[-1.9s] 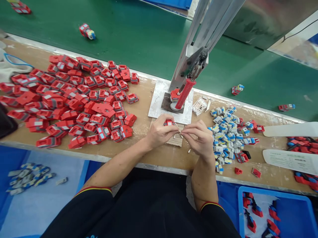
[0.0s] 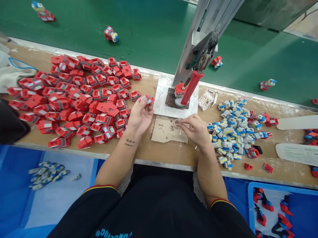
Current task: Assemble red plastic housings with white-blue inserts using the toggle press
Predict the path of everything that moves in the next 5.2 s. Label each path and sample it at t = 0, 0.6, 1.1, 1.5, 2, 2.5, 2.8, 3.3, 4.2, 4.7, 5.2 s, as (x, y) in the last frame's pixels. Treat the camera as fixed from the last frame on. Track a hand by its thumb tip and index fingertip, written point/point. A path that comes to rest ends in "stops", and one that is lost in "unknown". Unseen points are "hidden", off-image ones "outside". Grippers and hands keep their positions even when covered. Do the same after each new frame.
red plastic housing: (149, 101) (165, 113) (175, 125) (175, 125) (174, 125) (170, 121) stops
cotton swab: (178, 124) (178, 123) (189, 124) (185, 123) (189, 122) (182, 123) (188, 123) (182, 124) (181, 124) (189, 122) (181, 124)
left hand: (149, 101)/(147, 97) (172, 119)/(167, 106) (182, 131)/(179, 122) (182, 131)/(178, 122) (181, 129)/(178, 121) (176, 124)/(174, 117) (176, 124)/(175, 117) (177, 125)/(176, 118) (175, 123)/(174, 117) stops
right hand: (179, 123)/(178, 125) (181, 123)/(181, 125) (194, 124)/(199, 126) (189, 124)/(194, 125) (193, 123)/(198, 126) (184, 122)/(186, 125) (191, 123)/(197, 126) (186, 123)/(190, 126) (184, 123)/(184, 125) (191, 122)/(195, 125) (185, 124)/(189, 127)

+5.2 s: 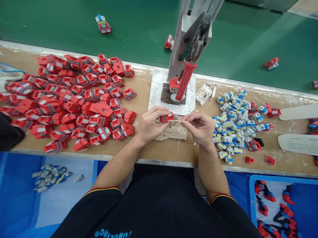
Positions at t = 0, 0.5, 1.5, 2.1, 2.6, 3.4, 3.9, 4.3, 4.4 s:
red plastic housing: (166, 118) (166, 118) (156, 110) (161, 112) (165, 122) (164, 114) (180, 136) (179, 133) (170, 125)
white-blue insert: hidden hidden hidden (191, 113) (179, 122) (167, 125) (182, 147) (181, 144) (171, 135)
cotton swab: (176, 121) (182, 119) (182, 125) stops
left hand: (171, 120)/(171, 115) (171, 120)/(170, 115) (151, 107)/(156, 102) (161, 120)/(158, 106) (169, 126)/(170, 114) (173, 138)/(167, 111) (186, 155)/(183, 131) (184, 151)/(181, 130) (174, 143)/(171, 123)
right hand: (181, 121)/(186, 123) (188, 118)/(193, 121) (219, 122)/(216, 118) (189, 123)/(190, 109) (178, 128)/(175, 113) (173, 129)/(170, 124) (201, 130)/(180, 135) (200, 124)/(181, 130) (220, 116)/(195, 112)

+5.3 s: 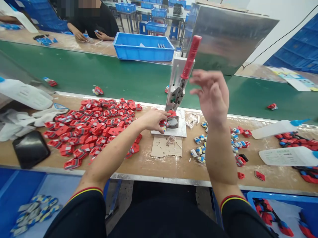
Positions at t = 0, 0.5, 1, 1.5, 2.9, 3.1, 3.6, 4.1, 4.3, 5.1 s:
red plastic housing: (163, 123) (164, 118) (130, 130) (154, 113) (171, 114) (171, 114) (171, 114) (168, 116) (169, 113) (169, 113)
white-blue insert: (165, 130) (164, 123) (131, 138) hidden hidden hidden hidden hidden hidden hidden
red housing with white-blue insert: (171, 114) (186, 113) (194, 101) (221, 109) stops
red toggle press handle: (191, 58) (191, 58) (191, 58) (191, 58) (182, 114) (180, 115) (179, 115) (176, 111) stops
cotton swab: (178, 144) (178, 144) (178, 144) (178, 144) (178, 144) (178, 144) (178, 144) (178, 144) (178, 144) (169, 138)
left hand: (164, 131)/(164, 125) (163, 127)/(163, 117) (132, 137)/(125, 129) (158, 121)/(152, 111) (171, 118)/(174, 111) (171, 119)/(173, 111) (172, 119)/(174, 112) (171, 120)/(174, 112) (153, 117)/(156, 109) (166, 133)/(162, 122)
right hand: (207, 85)/(195, 84) (182, 114)/(183, 110) (191, 102)/(194, 100) (215, 69)/(215, 60) (177, 121)/(172, 124) (180, 124)/(174, 123) (165, 110)/(172, 114) (166, 109)/(170, 115) (180, 118)/(182, 115) (171, 139)/(170, 140)

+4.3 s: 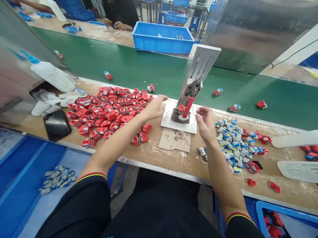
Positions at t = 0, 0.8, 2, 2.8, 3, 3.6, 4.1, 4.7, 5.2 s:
red plastic housing: hidden (173, 121) (179, 131) (175, 127) stops
cotton swab: (186, 140) (178, 133) (185, 130) stops
left hand: (164, 110)/(168, 102) (176, 126)/(173, 115) (182, 135)/(180, 128) (177, 131)/(178, 126) stops
right hand: (194, 112)/(196, 110) (180, 133)/(180, 134) (189, 127)/(195, 130) (188, 130)/(191, 132) (190, 129)/(195, 132) (186, 129)/(191, 132) (188, 129)/(192, 132) stops

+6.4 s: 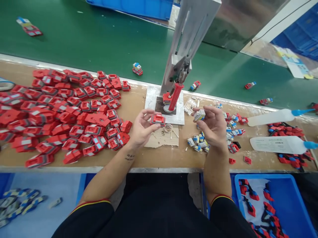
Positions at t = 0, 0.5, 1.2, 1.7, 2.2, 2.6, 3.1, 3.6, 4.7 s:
red plastic housing: (158, 119) (159, 124) (160, 126) (160, 126) (167, 128) (175, 145) (173, 148) (153, 103) (164, 103)
white-blue insert: (199, 115) (186, 119) (170, 128) (167, 128) (161, 125) (171, 136) (171, 139) (153, 110) (163, 110)
left hand: (160, 126)/(154, 114) (164, 130)/(160, 119) (161, 127)/(162, 118) (165, 127)/(157, 124) (160, 125)/(167, 120) (171, 128)/(172, 144) (172, 131)/(172, 141) (154, 115)/(150, 101) (164, 114)/(168, 101)
right hand: (196, 121)/(198, 109) (188, 126)/(188, 113) (168, 134)/(169, 123) (165, 133)/(164, 127) (160, 144)/(168, 118) (187, 143)/(169, 132) (184, 140)/(171, 139) (188, 116)/(177, 110) (171, 107)/(172, 95)

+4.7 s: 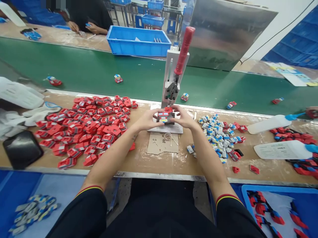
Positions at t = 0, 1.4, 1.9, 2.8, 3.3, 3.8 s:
red plastic housing: (169, 110) (186, 101) stops
red plastic housing: (163, 115) (169, 112) stops
red toggle press handle: (184, 51) (184, 52) (177, 108) (178, 109) (174, 112) (171, 109)
left hand: (163, 123)/(167, 113) (168, 117)/(170, 108) stops
right hand: (170, 118)/(171, 108) (176, 69)/(178, 44) (169, 104)/(164, 99) (173, 106)/(168, 104) (180, 109)/(175, 102) (160, 104)/(168, 113)

